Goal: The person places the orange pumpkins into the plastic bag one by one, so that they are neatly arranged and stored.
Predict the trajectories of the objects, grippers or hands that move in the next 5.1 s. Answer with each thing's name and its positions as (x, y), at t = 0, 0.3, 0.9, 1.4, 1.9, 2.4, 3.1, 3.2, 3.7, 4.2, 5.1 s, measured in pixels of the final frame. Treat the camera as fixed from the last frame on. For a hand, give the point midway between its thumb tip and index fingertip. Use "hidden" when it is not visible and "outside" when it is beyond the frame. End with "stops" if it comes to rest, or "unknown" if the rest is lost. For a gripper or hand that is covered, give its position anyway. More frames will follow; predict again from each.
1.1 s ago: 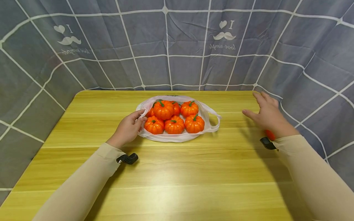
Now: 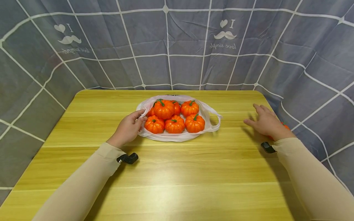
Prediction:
small orange pumpkin: (283, 128) (283, 128) (283, 128) (283, 128) (283, 128) (283, 128) (272, 126) stops
right hand: (248, 111) (247, 113) (246, 116) (247, 115) (262, 113) (271, 123) (270, 130) (271, 130) (268, 130) (273, 128) (272, 130)

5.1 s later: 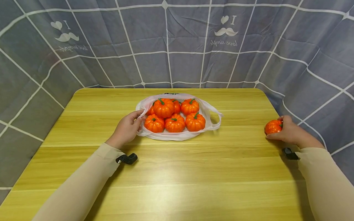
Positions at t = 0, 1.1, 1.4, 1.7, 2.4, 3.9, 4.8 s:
small orange pumpkin: (274, 128) (270, 121) (265, 118) (260, 116) (253, 114) (241, 112) (227, 109)
right hand: (272, 129) (268, 121) (262, 117) (256, 115) (248, 114) (236, 111) (223, 108)

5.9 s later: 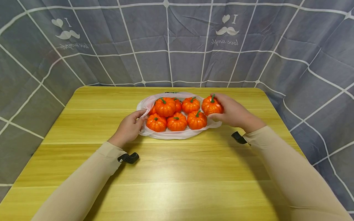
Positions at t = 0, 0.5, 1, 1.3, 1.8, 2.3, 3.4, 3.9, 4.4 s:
small orange pumpkin: (212, 106) (209, 108) (208, 109) (208, 110) (208, 111) (208, 111) (189, 103) (184, 106) (184, 106)
right hand: (207, 107) (204, 107) (203, 109) (203, 111) (203, 111) (203, 111) (184, 104) (179, 104) (180, 104)

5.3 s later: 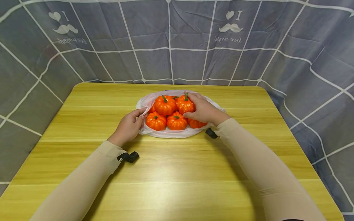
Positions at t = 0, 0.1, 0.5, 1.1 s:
right hand: (182, 103) (182, 103) (184, 102) (198, 100)

